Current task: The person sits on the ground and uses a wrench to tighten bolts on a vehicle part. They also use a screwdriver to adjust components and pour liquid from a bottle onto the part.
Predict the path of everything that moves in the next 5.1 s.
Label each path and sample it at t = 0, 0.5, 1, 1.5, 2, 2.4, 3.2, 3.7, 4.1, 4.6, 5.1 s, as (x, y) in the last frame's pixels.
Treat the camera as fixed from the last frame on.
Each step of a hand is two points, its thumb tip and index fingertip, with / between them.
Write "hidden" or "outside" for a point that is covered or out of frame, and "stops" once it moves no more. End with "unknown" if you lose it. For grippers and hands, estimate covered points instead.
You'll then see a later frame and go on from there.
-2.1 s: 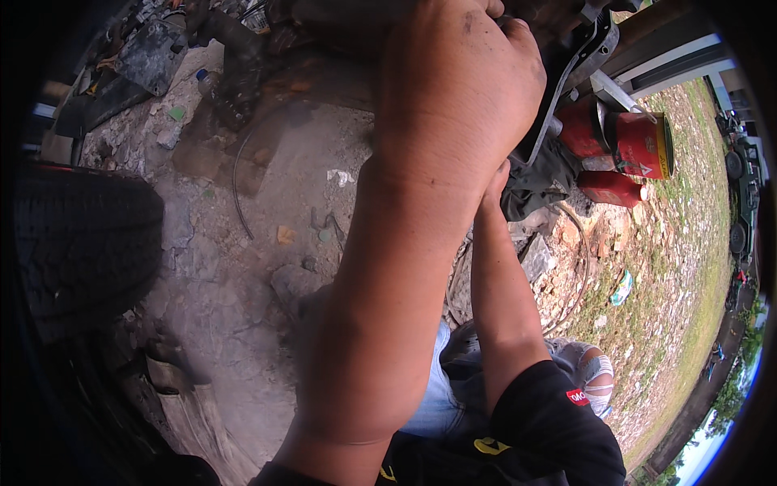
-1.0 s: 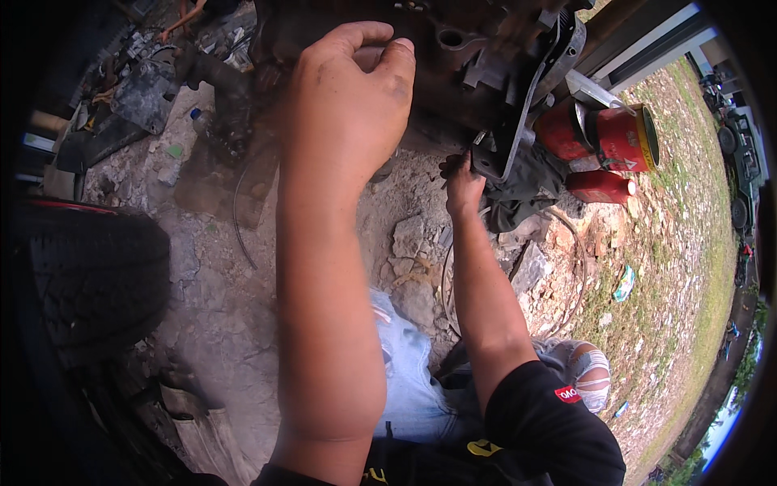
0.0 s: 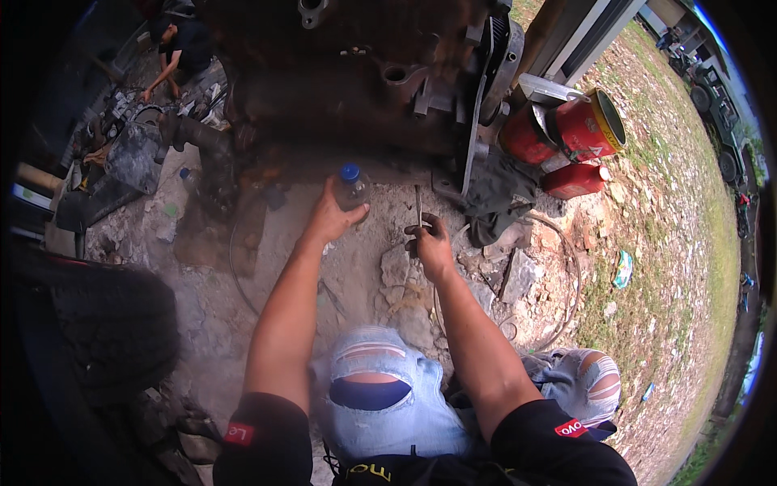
clear plastic bottle with blue cap: (351, 190) (411, 113) (441, 97) (437, 95) (435, 97) (434, 101) (432, 109) (426, 109) (367, 158) (312, 190) (312, 201)
thin metal-handled brush: (419, 213) (403, 206) (411, 204) (421, 180) hidden hidden hidden hidden (436, 188) (437, 173) (435, 173)
left hand: (368, 208)/(340, 174) (404, 146)/(384, 91) (425, 121)/(419, 77) (420, 118)/(418, 74) (419, 120)/(421, 76) (416, 118)/(416, 89) (416, 133)/(418, 90) (421, 135)/(408, 88) (375, 170)/(349, 133) (326, 198)/(297, 181) (330, 208)/(290, 189)
right hand: (419, 228)/(421, 215) (397, 224)/(405, 210) (408, 221)/(410, 208) (416, 193)/(413, 190) (427, 179)/(425, 176) (427, 175)/(423, 181) (431, 182)/(428, 186) (429, 186)/(428, 182) (435, 188)/(432, 190) (435, 179)/(427, 185) (432, 186)/(428, 188)

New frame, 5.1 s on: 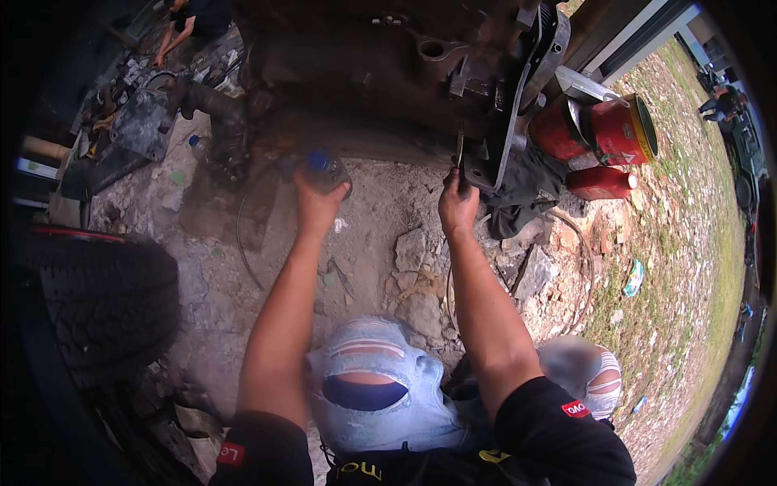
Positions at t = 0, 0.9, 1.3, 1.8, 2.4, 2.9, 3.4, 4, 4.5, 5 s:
clear plastic bottle with blue cap: (327, 176) (358, 201) stops
thin metal-handled brush: (459, 158) (466, 148) (474, 146) (478, 152) (459, 163) (462, 155) (462, 150) (388, 187) (420, 149) (546, 94)
left hand: (346, 185)/(304, 162) (327, 240)/(309, 216) (409, 43)/(344, 8) (402, 77)/(350, 56) (407, 66)/(358, 47) (423, 68)/(371, 49) (414, 70)/(366, 50) (421, 61)/(368, 41) (389, 44)/(330, 22) (392, 55)/(335, 33)
right hand: (455, 170)/(451, 172) (449, 165)/(446, 167) (459, 167)/(455, 168) (464, 178)/(460, 179) (456, 173)/(451, 175) (454, 169)/(443, 169) (449, 162)/(442, 159) (388, 193)/(380, 189) (432, 151)/(418, 136) (523, 86)/(526, 71)

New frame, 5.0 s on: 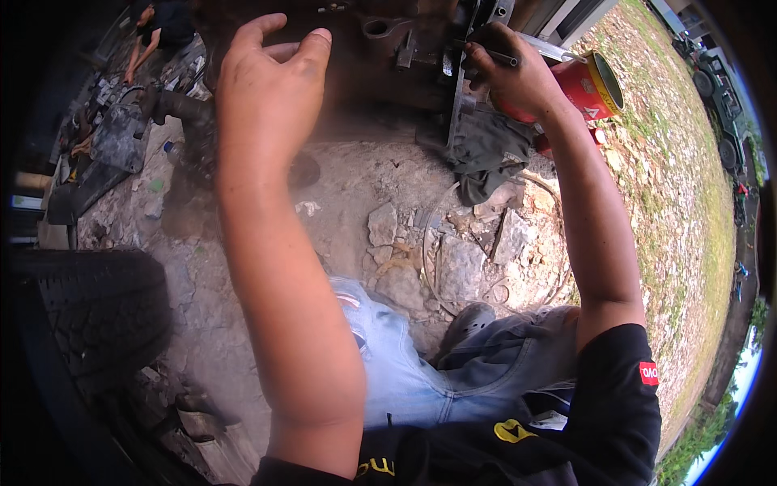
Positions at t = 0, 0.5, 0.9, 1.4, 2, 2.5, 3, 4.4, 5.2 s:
thin metal-handled brush: (490, 53) (473, 69) (469, 70) (484, 70) (487, 63) (469, 74) (466, 70) (437, 92) (376, 117)
left hand: (325, 34)/(278, 25) (337, 37)/(293, 27) (332, 39)/(290, 28) (346, 38)/(304, 27) (347, 33)/(303, 23) (346, 33)/(303, 23) (347, 36)/(304, 27) (348, 32)/(307, 23) (326, 37)/(288, 29)
right hand: (465, 49)/(469, 36) (456, 74)/(454, 64) (458, 74)/(456, 63) (469, 66)/(457, 58) (470, 68)/(455, 55) (455, 76)/(444, 61) (445, 71)/(433, 56) (443, 93)/(429, 83) (337, 140)/(369, 126)

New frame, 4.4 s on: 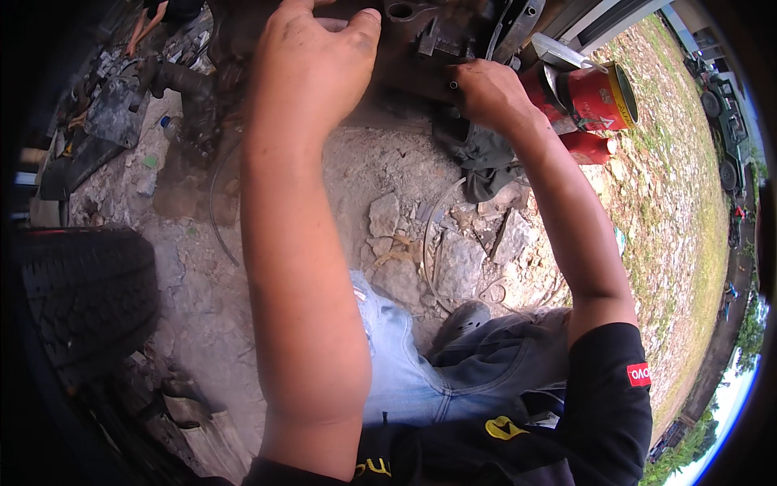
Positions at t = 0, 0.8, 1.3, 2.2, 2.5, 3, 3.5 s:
thin metal-handled brush: (454, 85) (388, 105) (421, 122) (436, 114) stops
left hand: (378, 10)/outside (351, 13)/(307, 2) (358, 21)/(319, 6) (381, 21)/(343, 10) stops
right hand: (460, 87)/(446, 74) (347, 126)/(379, 113) (411, 132)/(414, 126) (435, 115)/(430, 113) (428, 124)/(427, 121) (430, 125)/(429, 125) (425, 123)/(422, 123)

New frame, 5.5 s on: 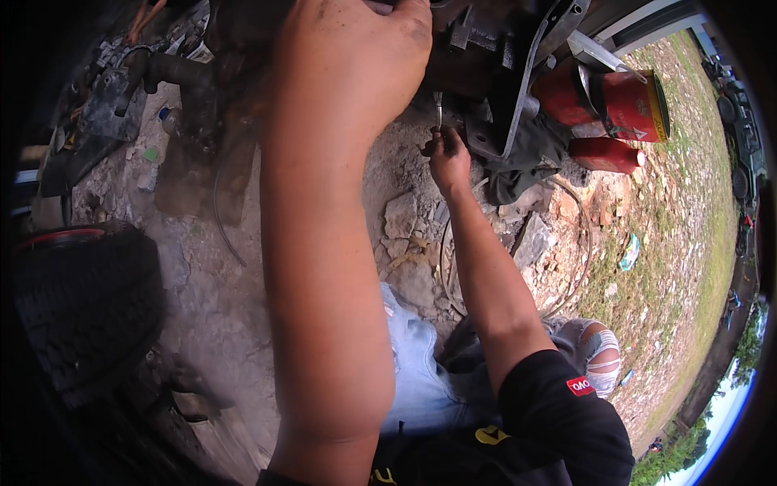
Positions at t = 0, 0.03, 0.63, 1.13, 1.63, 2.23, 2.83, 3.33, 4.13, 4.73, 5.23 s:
thin metal-handled brush: (439, 119) (437, 116) (445, 119) (451, 121) (460, 111) (454, 118) (441, 90) (447, 96) (430, 93) (411, 101) (423, 113)
left hand: outside outside outside outside outside outside (422, 11)/outside (419, 16)/outside (413, 26)/(373, 3) stops
right hand: (436, 132)/(433, 133) (438, 130)/(437, 129) (460, 137)/(464, 130) (449, 141)/(453, 134) (451, 115)/(446, 115) (448, 127)/(440, 127) (435, 113)/(437, 108) (434, 111)/(432, 99) (423, 112)/(427, 102) (409, 119)/(409, 112) (416, 129)/(415, 124)

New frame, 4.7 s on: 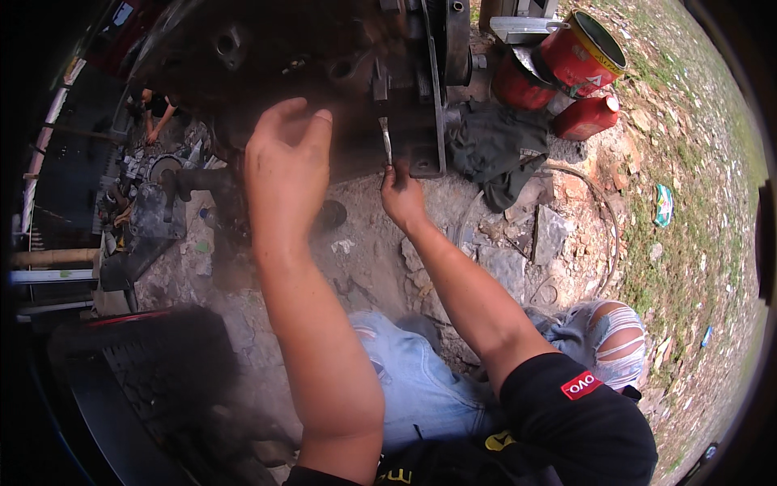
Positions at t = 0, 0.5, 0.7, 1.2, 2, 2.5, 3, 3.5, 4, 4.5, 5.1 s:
thin metal-handled brush: (387, 148) (402, 154) (385, 138) (402, 132) (423, 136) (434, 139) (433, 117) (429, 77) (426, 79) (424, 75) (420, 86)
left hand: (320, 115)/(297, 107) (320, 113)/(295, 105) (322, 113)/(298, 104) (324, 113)/(299, 105) (322, 111)/(297, 102) (320, 113)/(295, 105) (296, 100)/(278, 97) (294, 105)/(280, 101) (327, 107)/(306, 101) (324, 103)/(304, 99) (312, 105)/(296, 102)
right hand: (390, 164)/(390, 158) (400, 170)/(400, 166) (392, 161)/(392, 157) (401, 156)/(400, 151) (421, 159)/(425, 148) (426, 169)/(427, 159) (352, 178)/(341, 175) (410, 70)/(422, 78) (423, 106)/(424, 92) (418, 105)/(416, 79) (409, 98)/(417, 77)

